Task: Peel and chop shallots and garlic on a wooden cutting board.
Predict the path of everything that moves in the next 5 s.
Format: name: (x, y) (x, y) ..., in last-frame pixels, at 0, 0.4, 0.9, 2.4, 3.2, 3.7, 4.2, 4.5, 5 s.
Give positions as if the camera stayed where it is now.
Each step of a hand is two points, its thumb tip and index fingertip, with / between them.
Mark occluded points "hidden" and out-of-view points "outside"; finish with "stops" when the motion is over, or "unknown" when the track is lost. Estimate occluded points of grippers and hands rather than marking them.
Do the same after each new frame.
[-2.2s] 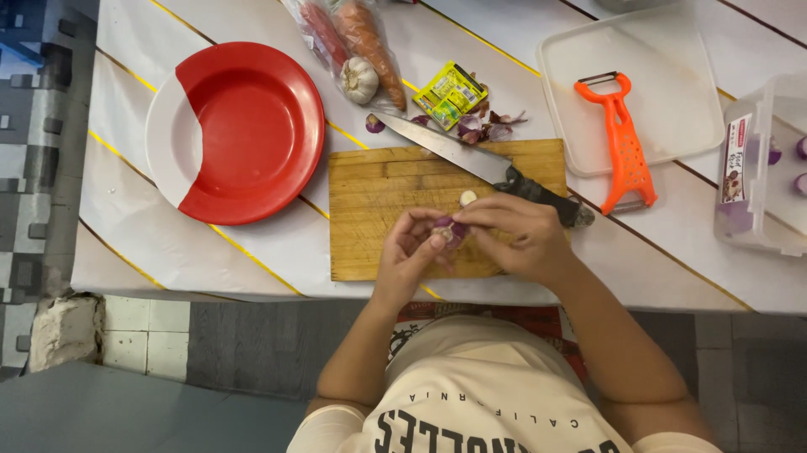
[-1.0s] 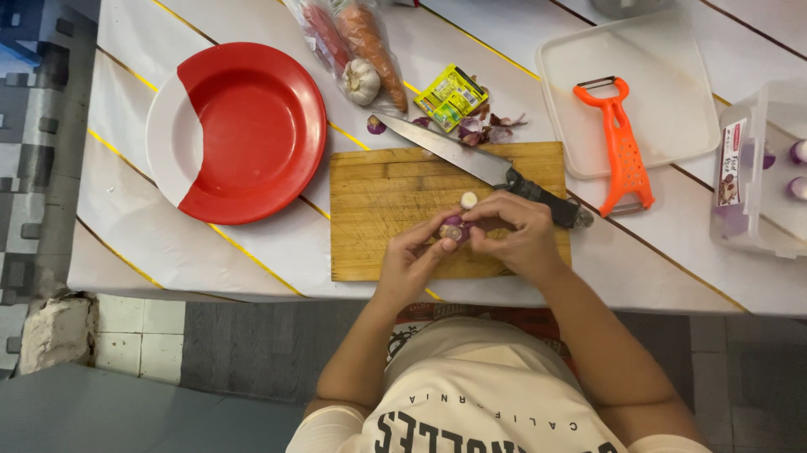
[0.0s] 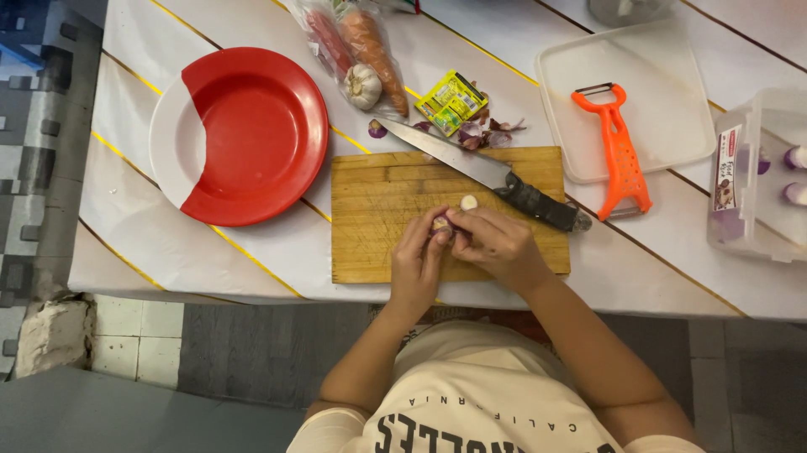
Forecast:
purple shallot: (443, 225) (451, 226) (437, 220) (453, 234) (419, 221) (405, 209) (433, 212) (426, 210) (427, 210)
black-handled kitchen knife: (484, 172) (484, 172) (484, 172) (484, 172) (484, 172) (484, 172) (481, 170) (483, 169) (464, 215)
white-faced shallot end: (469, 203) (469, 203) (469, 203) (469, 203) (469, 203) (466, 203) (446, 125) stops
left hand: (442, 233)/(446, 206) (450, 230)/(456, 205) (432, 226)/(431, 197) (458, 244)/(452, 214) (411, 231)/(419, 202) (401, 218)/(404, 192) (443, 225)/(433, 201) (424, 217)/(408, 183) (397, 201)/(403, 167)
right hand: (456, 228)/(448, 217) (464, 222)/(456, 211) (445, 231)/(439, 212) (461, 218)/(456, 215) (509, 108)/(493, 84) (464, 227)/(462, 205) (498, 214)/(499, 157) (521, 209)/(511, 177) (511, 255)/(484, 222)

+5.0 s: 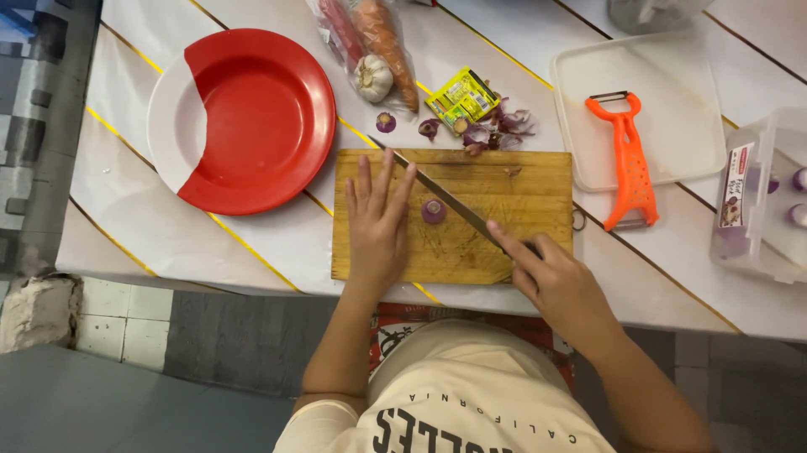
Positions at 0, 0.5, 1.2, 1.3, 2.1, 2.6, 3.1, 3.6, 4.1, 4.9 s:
black-handled kitchen knife: (473, 219) (468, 224) (467, 224) (467, 224) (465, 222) (463, 221) (462, 221) (535, 238) (683, 261) outside
left hand: (405, 200)/(414, 167) (400, 206)/(416, 175) (392, 207)/(414, 177) (392, 207)/(414, 177) (453, 125)/(451, 67) (451, 130)/(451, 78) (446, 184)/(440, 146) (423, 232)/(459, 172) (448, 217)/(450, 212) outside
right hand: (517, 263)/(493, 228) (514, 266)/(488, 230) (509, 266)/(484, 232) (510, 266)/(485, 232) (509, 270)/(484, 230) (519, 268)/(484, 230) (509, 262)/(479, 235) (596, 292)/(570, 249) (713, 326)/(723, 285) outside

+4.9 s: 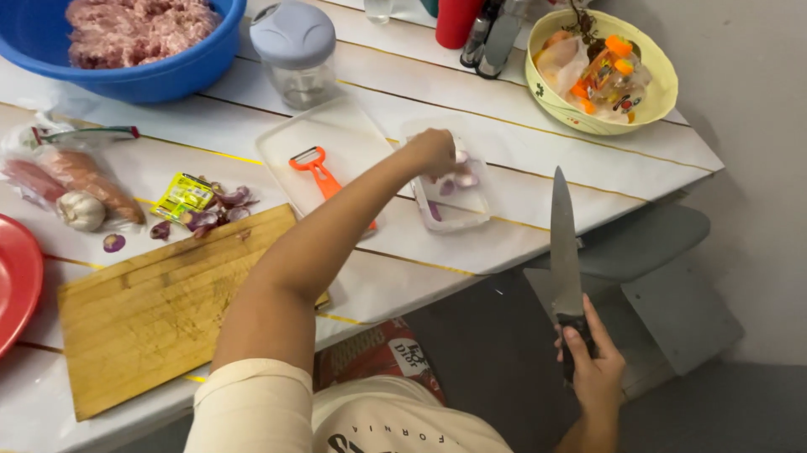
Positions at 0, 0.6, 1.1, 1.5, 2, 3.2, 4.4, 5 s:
black-handled kitchen knife: (566, 277) (477, 257) (320, 253) (330, 251) (338, 250) (358, 246) (286, 261) (268, 281)
garlic bulb: (81, 210) (81, 210) (81, 210) (81, 210) hidden (146, 223) (170, 276) (163, 277)
left hand: (473, 174)/(446, 176) (255, 289)/(266, 253) (59, 245)/(57, 224) (113, 236)/(117, 235) (73, 197)/(49, 180) (163, 237)/(148, 202) (194, 298)/(146, 242) (171, 296)/(147, 272)
right hand: (569, 328)/(587, 297) (493, 302)/(499, 267) (352, 296)/(348, 261) (357, 291)/(355, 257) (365, 288)/(363, 257) (379, 289)/(382, 255) (323, 299)/(304, 264) (337, 301)/(285, 272)

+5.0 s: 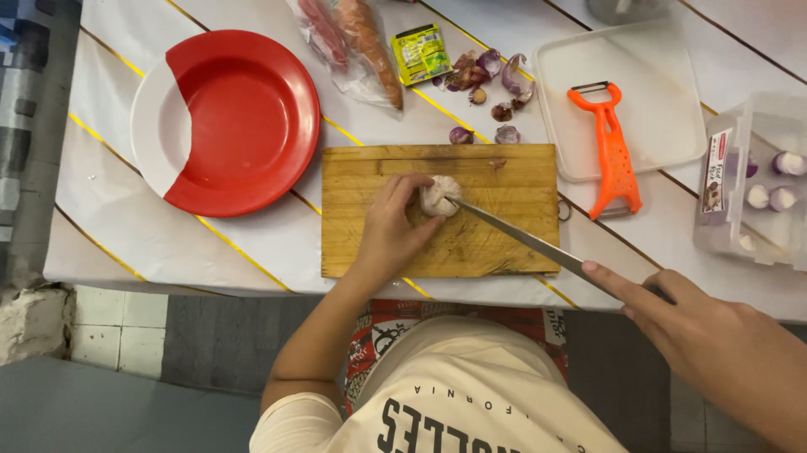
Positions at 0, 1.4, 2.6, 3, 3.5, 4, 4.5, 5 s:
black-handled kitchen knife: (555, 254) (535, 132) (586, 190) (649, 176) (515, 143) (499, 153) stops
garlic bulb: (440, 196) (446, 191) (448, 194) (448, 201) (437, 194) (427, 193) (370, 115) (350, 117)
garlic clove: hidden hidden hidden hidden hidden (456, 197) (495, 159) (468, 168)
left hand: (438, 217)/(431, 187) (456, 214)/(447, 169) (436, 213)/(443, 166) (448, 206)/(437, 169) (451, 209)/(423, 171) (449, 211)/(421, 172) (397, 140)/(373, 94) (472, 185)/(465, 156)
right hand: (638, 319)/(594, 262) (575, 164)/(559, 186) (643, 221)/(562, 213) (685, 246)/(676, 178) (499, 188)/(503, 158) (458, 187)/(447, 177) (509, 141)/(497, 125) (472, 178)/(483, 158)

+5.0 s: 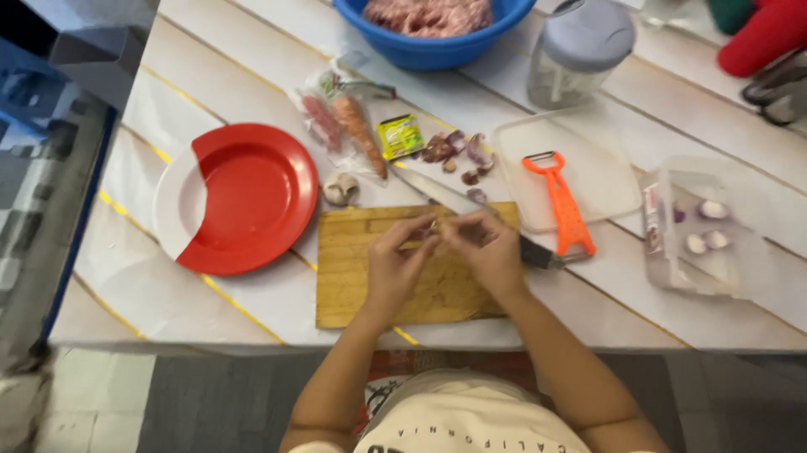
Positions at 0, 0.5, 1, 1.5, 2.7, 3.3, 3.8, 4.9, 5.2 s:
black-handled kitchen knife: (460, 204) (460, 204) (459, 219) (464, 274) (466, 295) (448, 271) (447, 273) (454, 212) (454, 212)
garlic clove: (438, 228) (413, 259) (414, 251) (421, 255) (419, 251) (419, 250) (420, 251) (433, 240) (425, 243)
left hand: (440, 240)/(433, 216) (400, 242)/(417, 221) (411, 261)/(415, 268) (427, 264)/(425, 254) (428, 266)/(425, 260) (431, 268)/(423, 266) (433, 269)/(423, 266) (435, 259)/(426, 238) (429, 258)/(419, 233)
right hand: (443, 236)/(451, 220) (421, 271)/(430, 260) (509, 254)/(511, 219) (509, 341)/(506, 304) (516, 378)/(506, 332) (486, 336)/(468, 299) (487, 332)/(469, 292) (436, 255)/(439, 232) (425, 257)/(424, 245)

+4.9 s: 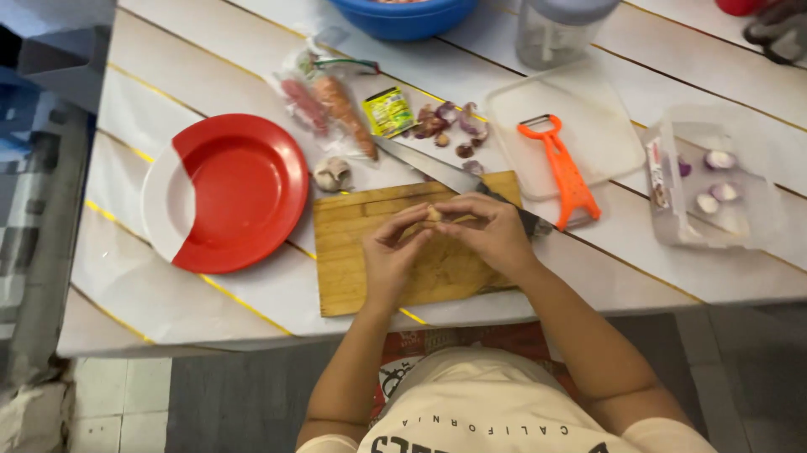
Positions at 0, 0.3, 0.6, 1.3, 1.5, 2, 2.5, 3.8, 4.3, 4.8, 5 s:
garlic clove: (434, 214) (425, 217) (421, 222) (417, 227) (403, 218) (372, 209) (386, 218) (352, 218) stops
pile of shallot peels: (450, 125) (450, 125) (450, 125) (450, 125) (450, 125) (450, 125) (450, 125) (450, 125) (440, 133) (431, 145) (432, 140)
left hand: (437, 233)/(426, 213) (431, 232)/(418, 208) (431, 233)/(416, 211) (415, 235)/(411, 217) (396, 230)/(399, 212) (365, 216)/(372, 205) (380, 223)/(383, 210) (346, 226)/(348, 211) (350, 231)/(350, 215) stops
right hand: (438, 229)/(439, 205) (426, 232)/(424, 219) (429, 227)/(423, 223) (436, 211)/(430, 208) (422, 208)/(419, 203) (439, 178)/(434, 174) (462, 145)/(458, 128) (433, 97)/(427, 85) (421, 116)/(409, 97) (414, 146)/(405, 128) (421, 133)/(430, 133)

